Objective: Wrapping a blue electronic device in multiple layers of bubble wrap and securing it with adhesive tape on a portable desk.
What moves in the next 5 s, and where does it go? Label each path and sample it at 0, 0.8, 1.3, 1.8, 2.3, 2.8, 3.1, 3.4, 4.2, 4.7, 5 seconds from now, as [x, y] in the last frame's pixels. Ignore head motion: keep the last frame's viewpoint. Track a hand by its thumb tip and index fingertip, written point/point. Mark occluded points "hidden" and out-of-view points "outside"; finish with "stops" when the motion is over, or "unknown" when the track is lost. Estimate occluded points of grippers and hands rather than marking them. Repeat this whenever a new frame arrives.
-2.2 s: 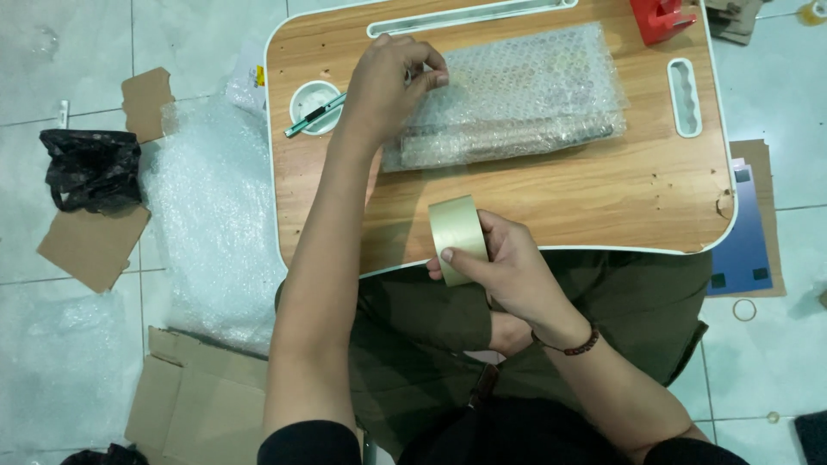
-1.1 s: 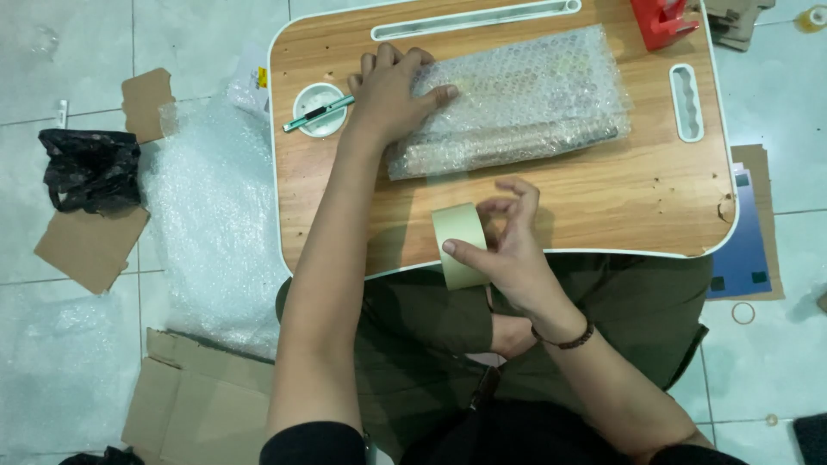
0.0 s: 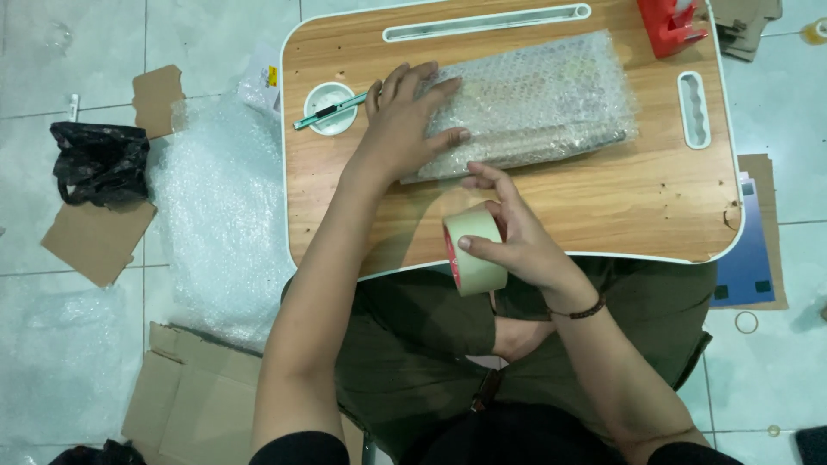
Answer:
bubble-wrapped device: [517, 108] [512, 104] [513, 97] [506, 68] [503, 62] [504, 63] [501, 63] [502, 63] [501, 66] [499, 74] [499, 74]
roll of clear packing tape: [474, 252] [471, 251] [471, 246] [478, 212] [480, 211] [479, 214] [477, 212] [476, 215] [477, 218] stops
teal utility knife: [333, 110] [391, 110] [435, 148] [430, 113] [429, 107] [427, 105] [425, 102] [426, 105] [430, 111] [440, 170] [451, 171]
left hand: [464, 134]/[455, 84] [385, 151]/[389, 130] [436, 175]/[438, 134] [430, 143]/[433, 104] [430, 136]/[431, 96] [427, 137]/[430, 96] [426, 137]/[428, 95] [426, 139]/[427, 98] [424, 153]/[425, 90] [401, 184]/[424, 165] [423, 185]/[447, 166]
right hand: [465, 246]/[469, 166] [455, 238]/[467, 170] [459, 247]/[476, 188] [473, 208]/[488, 147] [479, 214]/[487, 145] [475, 211]/[478, 145] [480, 214]/[478, 143] [479, 207]/[478, 144] [477, 207]/[468, 142] [471, 219]/[460, 145] [469, 218]/[459, 144]

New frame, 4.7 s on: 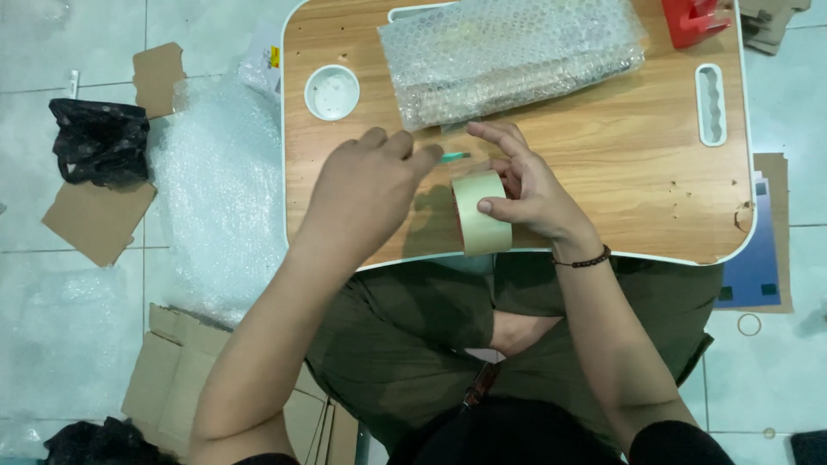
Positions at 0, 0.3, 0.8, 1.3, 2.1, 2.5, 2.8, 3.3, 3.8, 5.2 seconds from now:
bubble-wrapped device: [513, 57] [513, 57] [513, 57] [513, 57] [513, 57] [513, 57] [513, 57] [513, 57] [513, 57] [537, 29]
roll of clear packing tape: [481, 213] [483, 214] [487, 214] [485, 214] [483, 214] [484, 217] [483, 220] [481, 218] [375, 175] [341, 146]
teal utility knife: [446, 158] [459, 160] [479, 162] [417, 170] [462, 163] [456, 167] [429, 183] [375, 196] stops
short strip of clear tape: hidden hidden hidden [470, 148] [466, 142] [464, 141] [469, 140] [471, 140] [466, 149] [472, 101]
left hand: [405, 172]/[430, 152] [428, 173]/[454, 154] [438, 171]/[447, 165] [380, 184]/[400, 166] [429, 177]/[450, 158] [425, 189]/[443, 163] [407, 202]/[422, 178] [500, 268]/[476, 239] [376, 230]/[376, 206] [437, 95]/[437, 53]
right hand: [476, 210]/[468, 132] [475, 209]/[467, 131] [473, 206]/[470, 128] [475, 209]/[469, 124] [476, 208]/[471, 125] [477, 210]/[471, 125] [476, 213]/[473, 121] [477, 211]/[483, 112] [492, 150]/[497, 105] [494, 81]/[538, 66]

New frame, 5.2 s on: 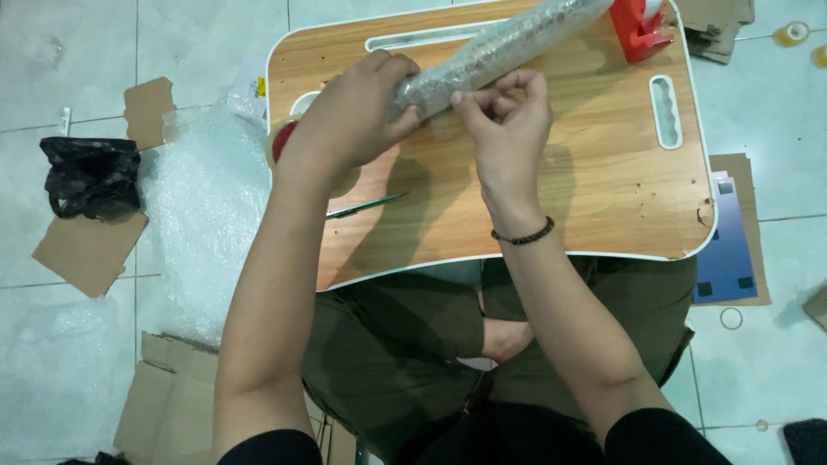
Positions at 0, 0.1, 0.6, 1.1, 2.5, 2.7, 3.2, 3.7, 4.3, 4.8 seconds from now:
bubble-wrapped device: [498, 52] [490, 52] [480, 49] [485, 71] [503, 144] [515, 153] [479, 177] [467, 175] [471, 163] [467, 162]
left hand: [411, 115]/[409, 77] [401, 108]/[404, 76] [386, 93]/[391, 59] [386, 91]/[395, 70] [463, 130]/[437, 104] [470, 124]/[459, 107] [481, 190]/[465, 143] [476, 279]/[477, 214] [459, 273]/[457, 265] [451, 263]/[441, 264]
right hand: [462, 100]/[500, 85] [452, 87]/[491, 73] [424, 61]/[475, 34] [469, 82]/[555, 8] [546, 120]/[561, 90] [566, 129]/[577, 116] [532, 221]/[533, 195] [505, 266]/[505, 230] [516, 253]/[521, 255] [521, 255]/[524, 252]

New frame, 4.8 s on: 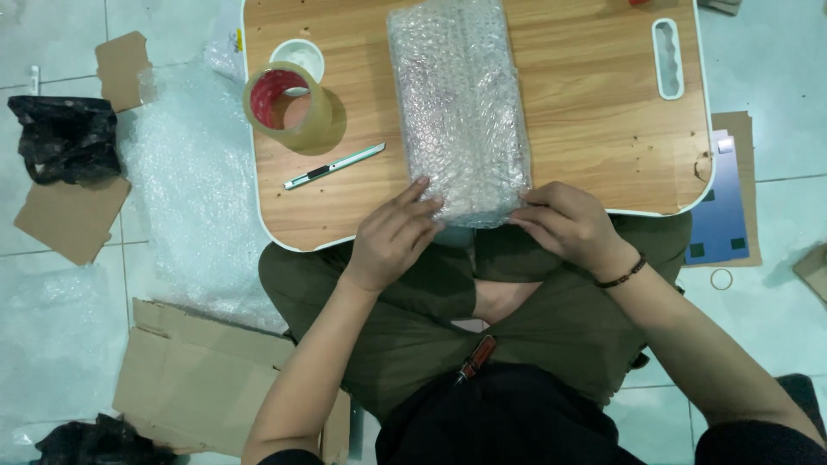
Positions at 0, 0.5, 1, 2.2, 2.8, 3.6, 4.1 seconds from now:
bubble-wrapped device: [460, 112] [463, 110] [463, 106] [529, 120] [511, 103] [495, 106] [498, 108]
teal utility knife: [333, 167] [333, 167] [333, 167] [333, 167] [333, 167] [333, 167] [358, 151]
left hand: [445, 220]/[435, 221] [440, 217]/[439, 207] [436, 215]/[439, 206] [460, 92]/[435, 50] [422, 112]/[406, 60] [407, 154]/[385, 110] [367, 173]/[360, 169]
right hand: [517, 211]/[521, 208] [517, 205]/[508, 194] [498, 206]/[509, 195] [610, 101]/[626, 54] [603, 75]/[601, 31] [540, 86]/[540, 44] [542, 89]/[546, 44]

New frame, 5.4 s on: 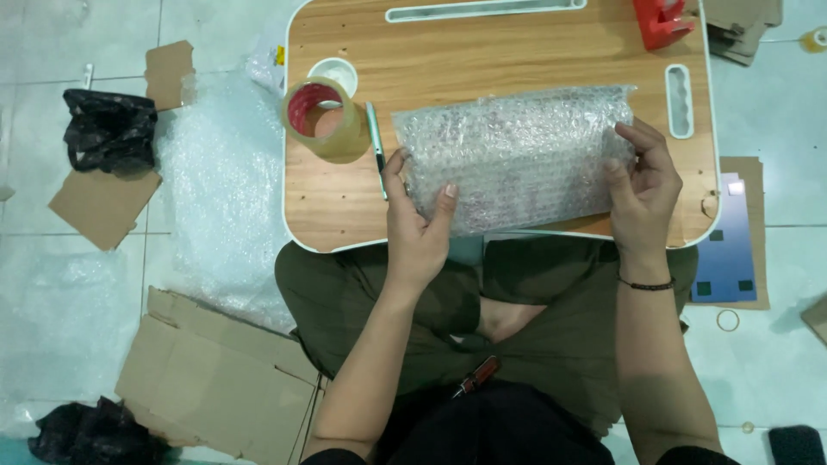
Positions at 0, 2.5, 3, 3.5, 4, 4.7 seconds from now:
bubble-wrapped device: [514, 160] [149, 426] [164, 408] [172, 404] stops
loose sheet of bubble wrap: [225, 200] [225, 200] [225, 200] [225, 200] [225, 200] [195, 218]
left hand: [448, 189]/[406, 152] [167, 460]/outside [183, 435]/outside [255, 322]/[202, 343] [253, 300]/[211, 290] [208, 255]/[220, 249]

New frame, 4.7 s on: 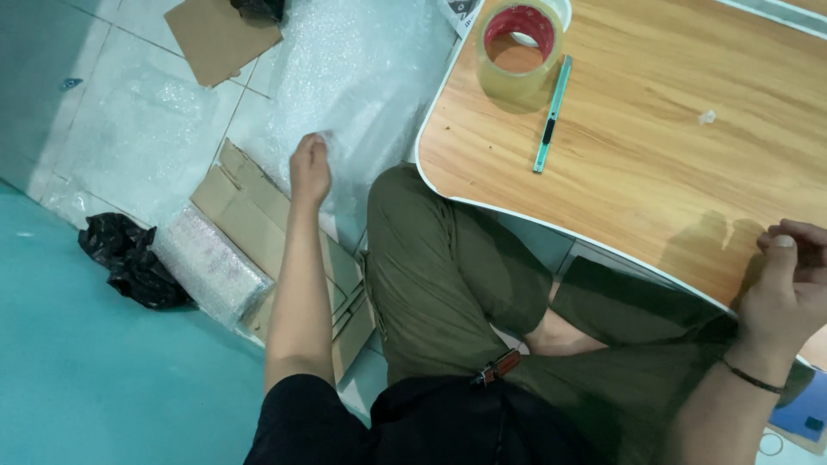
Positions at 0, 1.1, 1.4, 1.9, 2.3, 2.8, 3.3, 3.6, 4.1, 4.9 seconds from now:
roll of clear packing tape: [519, 49] [519, 49] [519, 49] [519, 49] [519, 49] [519, 49] [519, 49] [519, 49] [519, 49] outside
teal utility knife: [553, 114] [553, 114] [553, 114] [553, 114] [553, 114] [553, 114] [578, 110] [557, 84] [493, 113] [496, 120]
loose sheet of bubble wrap: [355, 110] [663, 133] [729, 151] [763, 178] [773, 177] [812, 182] [798, 191] [791, 190] [778, 198] [782, 217]
left hand: [319, 144]/[330, 142] [808, 150]/[775, 93] [815, 206]/[807, 155] [670, 205]/[670, 133] [661, 216]/[670, 146] [621, 179]/[630, 139] [576, 157]/[594, 119] [580, 138]/[575, 120] [487, 135]/[494, 137] [537, 10]/outside
right hand: [789, 237]/[789, 227] [774, 304]/[799, 211] outside outside outside outside [697, 229]/[725, 187] [689, 232]/[714, 190] [644, 225]/[673, 178] [715, 235]/[779, 186]

